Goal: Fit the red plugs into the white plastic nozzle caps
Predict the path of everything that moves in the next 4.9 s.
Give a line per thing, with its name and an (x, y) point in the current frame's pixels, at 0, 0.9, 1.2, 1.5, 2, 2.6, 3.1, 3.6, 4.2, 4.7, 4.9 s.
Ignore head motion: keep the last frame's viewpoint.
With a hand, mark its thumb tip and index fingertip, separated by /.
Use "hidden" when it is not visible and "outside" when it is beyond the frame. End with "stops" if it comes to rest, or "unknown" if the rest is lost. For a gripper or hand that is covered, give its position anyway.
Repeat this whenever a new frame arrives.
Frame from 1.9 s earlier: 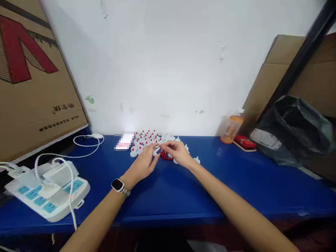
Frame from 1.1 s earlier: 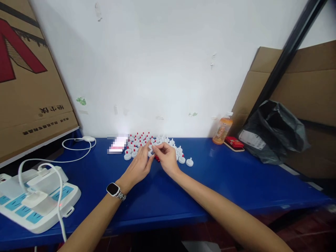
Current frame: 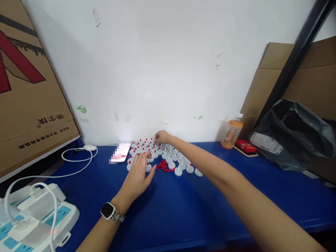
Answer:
white plastic nozzle cap: hidden (160, 164) (149, 165) (151, 164) (150, 163) (157, 169) (157, 167) (163, 140) hidden hidden hidden
white plastic nozzle cap: hidden hidden hidden hidden hidden hidden hidden hidden hidden (157, 159) (154, 166)
left hand: (154, 165)/(154, 152) (163, 168)/(164, 158) (152, 168)/(153, 161) (153, 168)/(155, 161) (153, 167)/(153, 160) (161, 173)/(163, 165) (161, 170)/(159, 152) (154, 169)/(159, 159) (152, 169)/(160, 162) (157, 166)/(157, 158) (158, 168)/(159, 165)
right hand: (157, 140)/(156, 140) (163, 156)/(164, 163) (159, 169)/(160, 168) (157, 169)/(160, 168) (157, 167)/(158, 168) (160, 163)/(161, 162) (158, 160)/(163, 162) (164, 137)/(162, 137) (161, 143)/(162, 143) (161, 152)/(161, 155) (160, 158)/(159, 164)

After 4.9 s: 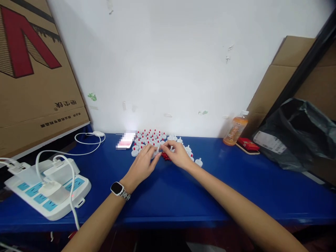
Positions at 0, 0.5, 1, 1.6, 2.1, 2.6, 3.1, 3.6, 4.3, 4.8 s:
white plastic nozzle cap: (156, 152) (152, 152) (156, 155) (156, 156) (163, 142) (162, 144) hidden hidden hidden hidden
white plastic nozzle cap: hidden hidden hidden hidden hidden hidden (169, 145) (157, 149) (150, 151) (154, 154)
small red plug: hidden hidden (159, 150) (161, 143) (162, 138) hidden hidden hidden hidden hidden
left hand: (160, 154)/(161, 152) (156, 153)/(154, 155) (161, 158)/(160, 144) (160, 159)/(156, 140) (150, 148)/(148, 137) (152, 150)/(152, 143) (153, 150)/(153, 148) (159, 154)/(159, 145) (154, 153)/(154, 153) (159, 157)/(159, 155)
right hand: (162, 146)/(161, 151) (158, 154)/(159, 154) (160, 149)/(159, 151) (157, 151)/(157, 154) (165, 139)/(165, 139) (163, 141)/(162, 142) (166, 141)/(168, 140) (161, 144)/(160, 147) (160, 149)/(160, 151) (160, 149)/(160, 150)

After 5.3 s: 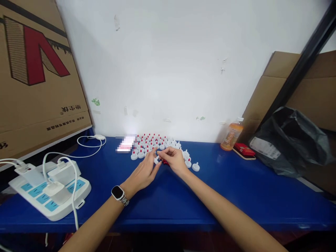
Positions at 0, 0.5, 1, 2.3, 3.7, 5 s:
white plastic nozzle cap: (156, 160) (160, 149) (165, 145) hidden hidden hidden
white plastic nozzle cap: hidden hidden hidden (161, 162) (160, 162) (166, 147)
small red plug: (158, 154) (160, 144) hidden hidden hidden hidden
left hand: (160, 164)/(159, 148) (154, 156)/(153, 143) (154, 156)/(156, 152) (164, 167)/(165, 162) (163, 166)/(164, 165) (157, 160)/(159, 155)
right hand: (158, 152)/(160, 156) (161, 145)/(162, 146) (164, 146)/(166, 146) (171, 165)/(172, 164) (161, 155)/(163, 158) (168, 144)/(166, 144)

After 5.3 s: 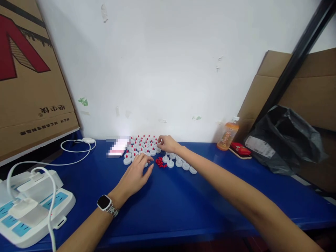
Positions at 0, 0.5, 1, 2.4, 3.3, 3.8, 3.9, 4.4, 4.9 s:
white plastic nozzle cap: hidden (162, 145) (153, 163) (154, 165) (163, 145) (165, 143) hidden hidden hidden
white plastic nozzle cap: hidden hidden hidden hidden hidden hidden hidden (167, 158) (157, 164)
small red plug: hidden hidden hidden (156, 160) (163, 140) hidden hidden hidden hidden
left hand: (153, 165)/(155, 162) (153, 164)/(156, 161) (157, 167)/(157, 163) (157, 168)/(157, 156) (156, 167)/(156, 153) (156, 166)/(158, 161) (156, 166)/(158, 162) (157, 167)/(159, 163) (160, 169)/(161, 161)
right hand: (160, 144)/(159, 143) (165, 141)/(164, 143) (163, 156)/(160, 159) (158, 159)/(157, 160) (165, 141)/(163, 141) (164, 136)/(166, 140) (168, 138)/(169, 143) (166, 156)/(166, 153) (162, 159)/(161, 161)

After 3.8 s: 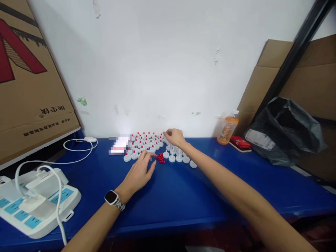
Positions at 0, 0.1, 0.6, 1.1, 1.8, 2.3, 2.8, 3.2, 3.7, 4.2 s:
white plastic nozzle cap: hidden hidden (166, 154) (157, 160) (154, 160) (157, 163) (158, 163) (156, 162) (161, 146) hidden
left hand: (156, 161)/(157, 157) (156, 162)/(158, 158) (157, 162)/(159, 159) (160, 164)/(161, 157) (157, 163)/(157, 158) (159, 167)/(161, 164) (160, 166)/(161, 164) (159, 165)/(160, 160) (158, 164)/(158, 166) (159, 164)/(159, 166)
right hand: (164, 132)/(165, 137) (167, 134)/(168, 139) (165, 152)/(166, 149) (161, 154)/(161, 157) (167, 157)/(166, 157) (161, 156)/(159, 156) (160, 156)/(159, 155) (157, 154)/(159, 158) (161, 144)/(160, 144) (172, 156)/(173, 158)

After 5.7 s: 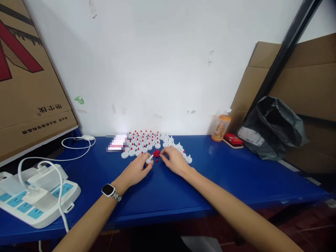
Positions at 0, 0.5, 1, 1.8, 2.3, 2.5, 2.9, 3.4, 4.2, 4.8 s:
white plastic nozzle cap: (149, 160) (152, 159) (151, 157) (159, 148) stops
white plastic nozzle cap: hidden hidden hidden hidden (167, 146) (154, 155) (148, 157) (153, 161) (155, 160) (166, 150)
small red plug: (160, 155) (153, 153) (156, 149) (160, 144) stops
small red plug: hidden hidden hidden hidden hidden hidden hidden (157, 157) (156, 155) (162, 151)
left hand: (153, 161)/(152, 162) (156, 161)/(155, 162) (155, 160)/(155, 155) (154, 161)/(152, 164) (156, 160)/(155, 159) (159, 162)/(159, 151) (154, 159)/(153, 160) (157, 163)/(157, 163) (158, 163)/(157, 147) (156, 160)/(157, 153)
right hand: (162, 155)/(161, 157) (154, 151)/(156, 154) (154, 152)/(156, 153) (161, 140)/(161, 140) (170, 144)/(168, 146) (159, 151)/(158, 152) (161, 164)/(160, 164) (157, 157)/(157, 159) (157, 153)/(158, 158) (167, 147)/(167, 147)

